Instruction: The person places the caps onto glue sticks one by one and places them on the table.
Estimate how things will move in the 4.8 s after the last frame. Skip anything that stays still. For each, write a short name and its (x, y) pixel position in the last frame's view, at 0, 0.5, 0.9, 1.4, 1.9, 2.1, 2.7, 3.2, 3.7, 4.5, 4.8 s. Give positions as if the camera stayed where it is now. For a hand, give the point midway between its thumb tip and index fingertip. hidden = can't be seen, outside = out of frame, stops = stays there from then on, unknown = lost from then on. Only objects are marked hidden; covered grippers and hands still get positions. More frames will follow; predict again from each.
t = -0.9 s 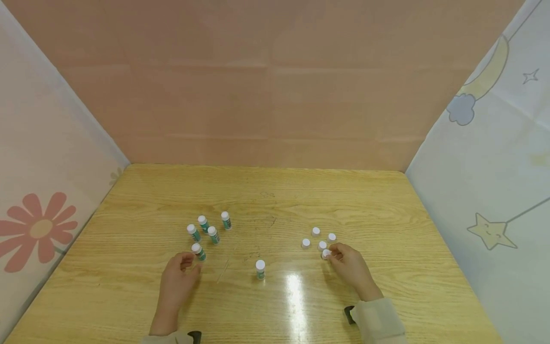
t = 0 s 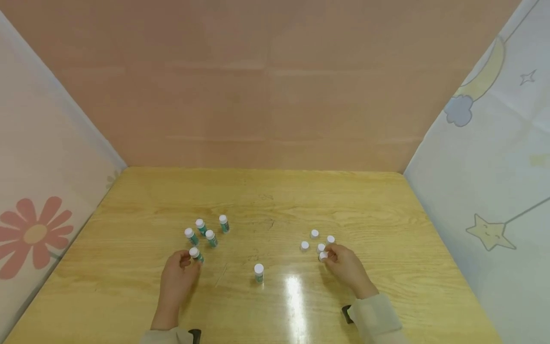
green glue stick: (197, 255) (196, 256) (197, 256) (196, 257) (198, 257) (199, 256) (203, 254) (205, 254) (207, 255) (212, 255) (214, 255)
left hand: (195, 261) (199, 260) (200, 259) (201, 259) (202, 259) (204, 258) (210, 257) (211, 258) (215, 258) (220, 258) (222, 258)

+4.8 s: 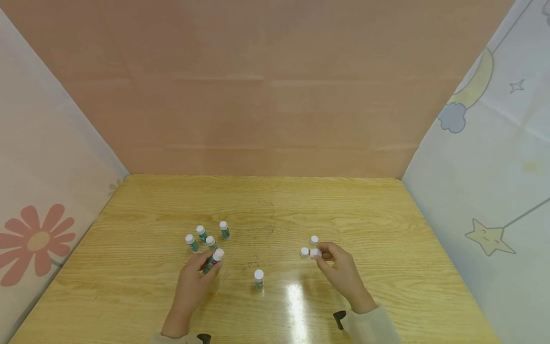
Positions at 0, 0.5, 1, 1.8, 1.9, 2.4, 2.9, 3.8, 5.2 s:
green glue stick: (214, 260) (217, 261) (220, 262) (225, 265) (225, 265) (228, 265) (231, 265) (238, 266) (246, 268)
white glue stick cap: (315, 253) (313, 253) (310, 252) (307, 252) (307, 252) (306, 252) (305, 253) (302, 254) (296, 257)
left hand: (222, 263) (224, 263) (228, 264) (233, 267) (233, 267) (235, 270) (237, 269) (246, 271) (254, 273)
right hand: (320, 258) (318, 257) (316, 256) (314, 256) (314, 256) (314, 257) (312, 257) (308, 259) (304, 261)

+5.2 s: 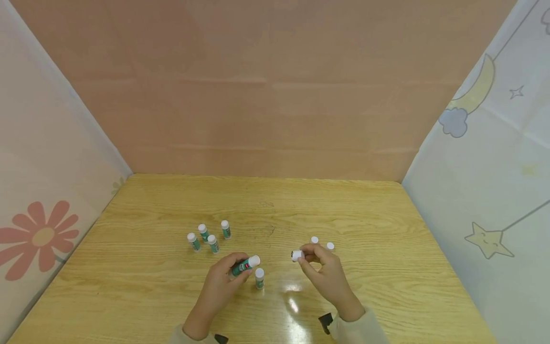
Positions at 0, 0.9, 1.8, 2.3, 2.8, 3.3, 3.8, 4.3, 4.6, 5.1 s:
green glue stick: (247, 266) (251, 265) (255, 267) (257, 268) (260, 269) stops
white glue stick cap: (297, 255) (293, 256) (288, 258) (286, 259) (283, 261) (281, 264) (280, 264) (278, 266) (277, 267) (275, 269)
left hand: (254, 272) (259, 272) (263, 274) (266, 274) (268, 276) (270, 278) stops
right hand: (304, 259) (300, 260) (295, 262) (293, 263) (290, 266) (287, 267) (286, 269) (285, 270) (284, 272) (282, 274)

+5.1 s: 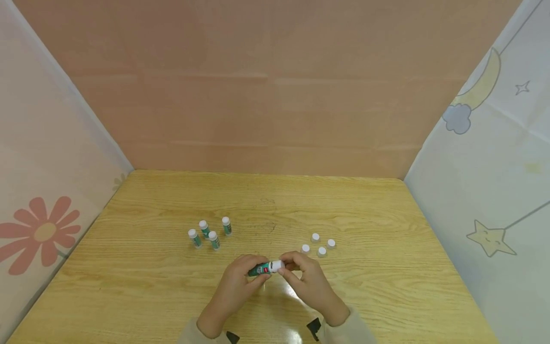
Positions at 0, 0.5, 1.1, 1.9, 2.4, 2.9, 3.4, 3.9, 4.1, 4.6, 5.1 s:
green glue stick: (262, 269) (262, 270) (261, 273) (257, 277) (244, 274) (242, 278) (241, 278) (240, 280) stops
white glue stick cap: (276, 266) (276, 268) (273, 272) (267, 274) (252, 269) (244, 271) (241, 273) (240, 275) stops
left hand: (274, 277) (274, 277) (272, 280) (268, 284) (254, 279) (250, 281) (248, 282) (247, 284) (246, 284) (247, 284) (242, 284)
right hand: (283, 270) (282, 272) (277, 276) (274, 279) (284, 277) (290, 276) (297, 272) (301, 269) (304, 267) (309, 264) (312, 262)

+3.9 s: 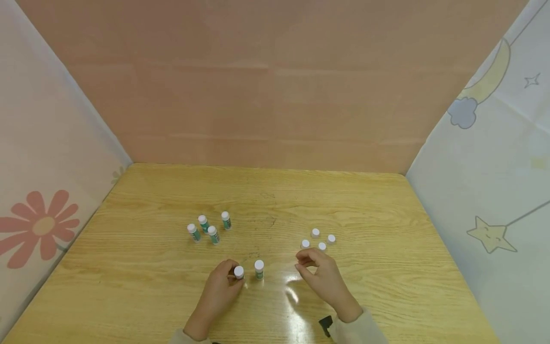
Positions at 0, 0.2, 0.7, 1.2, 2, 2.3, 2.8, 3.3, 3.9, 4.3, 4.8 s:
left hand: (246, 280) (245, 280) (245, 280) (241, 280) (221, 256) (217, 253) (215, 248) (216, 246) (216, 241) stops
right hand: (300, 266) (303, 264) (308, 261) (312, 259) (318, 256) (318, 256) (320, 256) (322, 256) (325, 253) (324, 253) (323, 249)

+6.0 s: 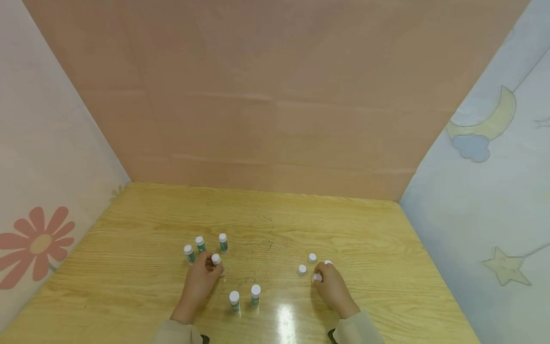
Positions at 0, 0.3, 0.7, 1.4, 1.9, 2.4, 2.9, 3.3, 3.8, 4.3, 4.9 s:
green glue stick: (217, 264) (219, 263) (223, 263) (226, 264) (229, 264) (234, 264) (239, 265) (242, 266) (246, 267) (248, 268) (251, 270)
white glue stick cap: (317, 277) (314, 273) (313, 269) (306, 265) (302, 263) (298, 262) (294, 262) (292, 262) (289, 263) (286, 265) (284, 266)
left hand: (221, 264) (223, 264) (228, 265) (234, 267) (238, 268) (242, 269) (247, 271) (250, 272) (255, 273) (257, 274) (260, 277)
right hand: (318, 282) (317, 278) (318, 274) (313, 270) (307, 268) (303, 269) (300, 267) (297, 267) (294, 269) (290, 270) (288, 272)

